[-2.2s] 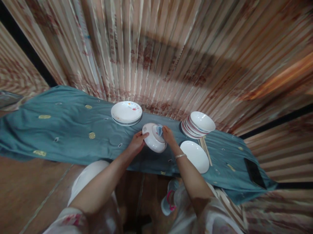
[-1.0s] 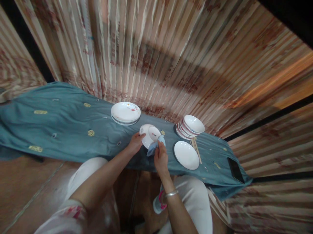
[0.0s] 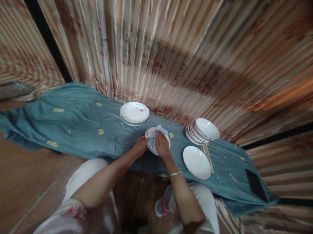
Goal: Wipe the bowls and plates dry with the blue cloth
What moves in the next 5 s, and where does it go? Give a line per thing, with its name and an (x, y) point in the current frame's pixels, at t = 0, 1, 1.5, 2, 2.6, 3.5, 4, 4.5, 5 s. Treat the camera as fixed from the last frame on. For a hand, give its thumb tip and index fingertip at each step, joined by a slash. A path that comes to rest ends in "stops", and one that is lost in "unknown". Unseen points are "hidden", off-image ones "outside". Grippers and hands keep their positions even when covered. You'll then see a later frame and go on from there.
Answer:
light blue cloth: (157, 134) (166, 140) (160, 146) (155, 141) (153, 130) (160, 135) (167, 141) (166, 146) (159, 148)
right hand: (156, 136)/(155, 131) (165, 144)/(163, 138) (161, 149)/(159, 142) (154, 147)/(151, 139) (153, 135)/(149, 130) (163, 134)/(160, 129) (169, 143)/(168, 137) (167, 150)/(167, 143) (157, 155)/(158, 145)

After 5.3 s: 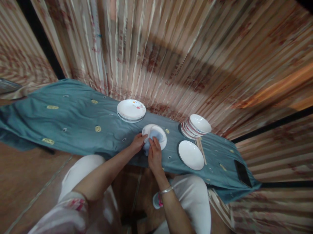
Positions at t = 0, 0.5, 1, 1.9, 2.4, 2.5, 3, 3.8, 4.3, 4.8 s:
light blue cloth: (152, 140) (148, 128) (150, 124) (159, 131) (163, 135) (163, 136) (163, 140) (160, 145) (155, 150) (152, 143)
right hand: (151, 147)/(148, 138) (147, 135)/(142, 131) (148, 123)/(145, 125) (163, 125)/(159, 125) (167, 133)/(165, 131) (167, 134)/(166, 132) (166, 139)/(167, 136) (161, 148)/(164, 142) (149, 157)/(156, 147) (142, 156)/(143, 144)

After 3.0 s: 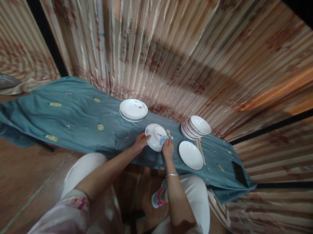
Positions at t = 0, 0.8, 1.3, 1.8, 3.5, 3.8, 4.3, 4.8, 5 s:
light blue cloth: (164, 140) (162, 144) (157, 149) (154, 142) (150, 128) (151, 131) (159, 133) (163, 139) (163, 142)
right hand: (168, 139)/(168, 136) (162, 148)/(166, 142) (150, 156)/(157, 147) (144, 155)/(145, 143) (149, 130)/(147, 126) (154, 127)/(151, 125) (162, 131)/(161, 128) (166, 140)/(166, 135) (165, 144)/(167, 139)

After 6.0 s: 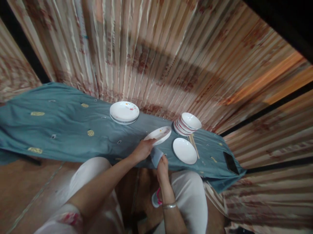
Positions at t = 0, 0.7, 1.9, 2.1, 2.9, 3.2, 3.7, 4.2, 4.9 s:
light blue cloth: (156, 156) (164, 148) (153, 135) (148, 136) (144, 148) (147, 153) (157, 155) (161, 147) (168, 161)
white floral plate: (157, 136) (155, 142) stops
left hand: (152, 146)/(157, 144) (142, 150)/(150, 148) (145, 147)/(146, 136) (145, 147)/(146, 136) (142, 146)/(146, 138) stops
right hand: (156, 153)/(154, 149) (169, 149)/(167, 145) (151, 137)/(155, 130) (148, 136)/(149, 130) (145, 146)/(141, 143) (149, 150)/(143, 149) (157, 153)/(153, 154) (164, 148)/(160, 145) (169, 151)/(167, 151)

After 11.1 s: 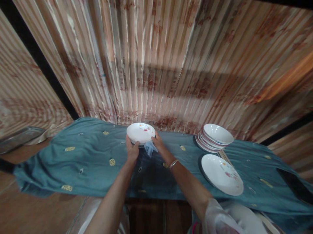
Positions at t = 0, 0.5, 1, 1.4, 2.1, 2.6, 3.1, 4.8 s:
light blue cloth: hidden (148, 149) (159, 162) (171, 174) (180, 175) (172, 164) (175, 160) (157, 154)
white floral plate: hidden (141, 133) (146, 133) (168, 147) (172, 161) stops

